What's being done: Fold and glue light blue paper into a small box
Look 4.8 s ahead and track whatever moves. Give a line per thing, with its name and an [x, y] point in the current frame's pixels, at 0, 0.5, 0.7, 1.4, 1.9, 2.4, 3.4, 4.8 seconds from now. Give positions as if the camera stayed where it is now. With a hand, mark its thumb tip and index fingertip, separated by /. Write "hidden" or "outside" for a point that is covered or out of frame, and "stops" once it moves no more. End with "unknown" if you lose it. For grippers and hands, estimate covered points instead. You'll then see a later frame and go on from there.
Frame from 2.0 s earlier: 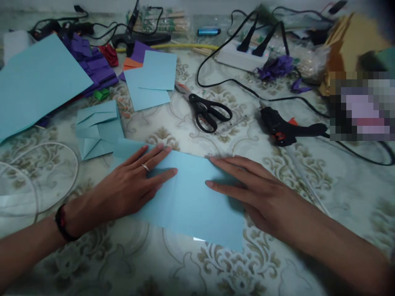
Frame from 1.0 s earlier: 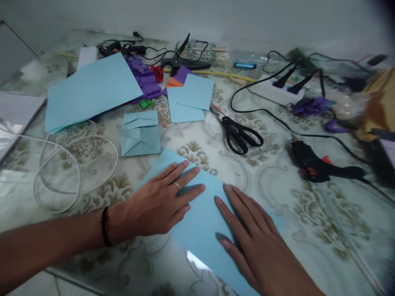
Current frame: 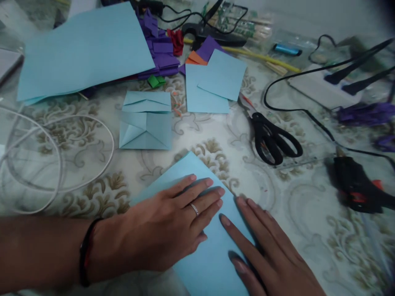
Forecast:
light blue paper sheet with long folds: [215, 247] [215, 248] [215, 248] [211, 249] [207, 246] [213, 247] [215, 252] [225, 247]
left hand: [207, 235]/[222, 203] [204, 237]/[214, 197] [203, 236]/[214, 196] [197, 230]/[220, 212] [204, 242]/[224, 221] [210, 250]/[223, 235] [242, 277]/[274, 265] [225, 247]/[250, 235]
right hand: [234, 250]/[221, 216] [234, 250]/[221, 217] [234, 248]/[221, 214] [255, 268]/[234, 236] outside/[278, 286] outside outside/[282, 288] outside/[264, 278]

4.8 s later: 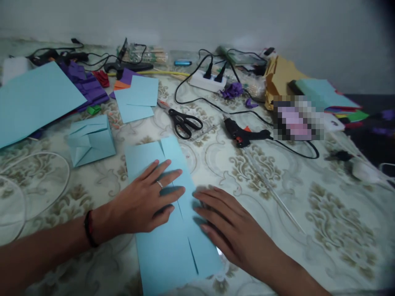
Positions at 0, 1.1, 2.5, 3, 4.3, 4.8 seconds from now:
light blue paper sheet with long folds: [170, 206] [165, 197] [166, 205] stops
left hand: [171, 206]/[184, 191] [177, 184]/[173, 168] [176, 184]/[178, 158] [177, 189]/[189, 167] [182, 206]/[184, 168] [181, 207]/[179, 175]
right hand: [203, 223]/[194, 212] [187, 198]/[177, 178] [184, 180]/[177, 161] [193, 223]/[188, 196] [196, 171]/[183, 152] [198, 185]/[187, 170]

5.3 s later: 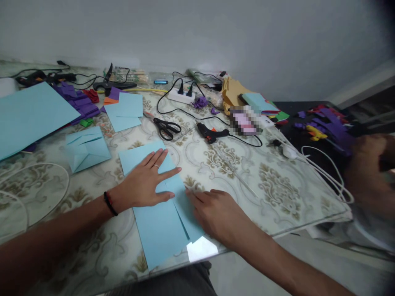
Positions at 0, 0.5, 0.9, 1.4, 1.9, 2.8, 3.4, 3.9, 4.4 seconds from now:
light blue paper sheet with long folds: [158, 196] [158, 196] [154, 202] [156, 213] [143, 219] [145, 214] [149, 217] [150, 231] [162, 215]
left hand: [173, 195]/[181, 170] [172, 194]/[181, 169] [169, 189]/[169, 173] [144, 183]/[146, 189] [134, 189]/[134, 199] [137, 183]/[139, 186] [139, 186]/[141, 188] [141, 195]/[145, 199] [127, 191]/[130, 196]
right hand: [198, 207]/[188, 199] [225, 261]/[205, 243] [183, 210]/[182, 188] [163, 183]/[160, 184] [146, 191]/[144, 191] [155, 181]/[152, 178] [158, 182]/[157, 187] [153, 196]/[150, 198] [165, 186]/[162, 191]

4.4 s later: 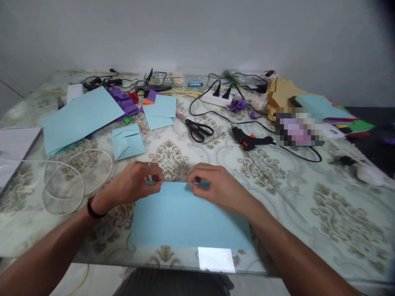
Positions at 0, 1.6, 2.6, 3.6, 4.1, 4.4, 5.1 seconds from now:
light blue paper sheet with long folds: [190, 212] [172, 169] [184, 184] [182, 187] stops
left hand: [159, 182]/[161, 187] [154, 235]/[156, 239] [166, 180]/[180, 171] [166, 188]/[178, 183] [166, 189]/[175, 183] [167, 190]/[173, 183] [162, 190]/[174, 184]
right hand: [195, 184]/[192, 188] [199, 170]/[201, 173] [194, 186]/[188, 168] [198, 196]/[188, 180] [200, 193]/[186, 182] [202, 193]/[184, 181] [200, 193]/[186, 186]

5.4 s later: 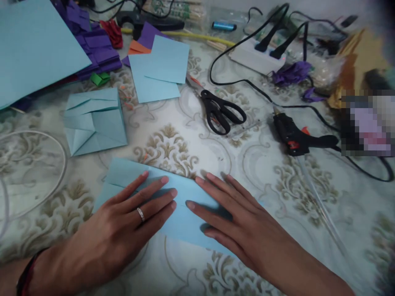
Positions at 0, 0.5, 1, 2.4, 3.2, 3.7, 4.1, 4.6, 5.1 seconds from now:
left hand: [149, 217]/[176, 208] [150, 213]/[173, 209] [163, 222]/[189, 203] [153, 212]/[179, 199] [149, 215]/[160, 201] [148, 216]/[185, 209] [192, 228]/[190, 216] [187, 220]/[186, 215] [180, 213]/[182, 213]
right hand: [206, 221]/[187, 205] [206, 220]/[186, 205] [211, 222]/[190, 206] [276, 242]/[248, 228] [278, 245]/[247, 231] [273, 247]/[247, 235] [290, 254]/[253, 233] [287, 250]/[260, 241] [240, 233]/[223, 224]

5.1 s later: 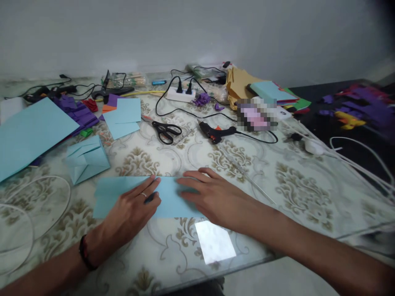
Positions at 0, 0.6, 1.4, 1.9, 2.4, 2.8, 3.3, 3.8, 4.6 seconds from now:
light blue paper sheet with long folds: [157, 197] [153, 197] [151, 197] [151, 196] [162, 208] [145, 206] [148, 213] stops
left hand: [153, 200]/[156, 202] [151, 200]/[156, 201] [146, 202]/[155, 205] [149, 202]/[158, 204] [149, 212]/[169, 208] [147, 223]/[154, 204] [115, 236]/[151, 226] [138, 232]/[156, 225] [135, 234]/[158, 223]
right hand: [191, 200]/[182, 200] [182, 198]/[166, 197] [216, 200]/[197, 197] [217, 194]/[203, 193] [193, 211]/[178, 206] [173, 249]/[159, 231] [178, 241]/[161, 236] [186, 233]/[166, 230] [175, 251]/[154, 234]

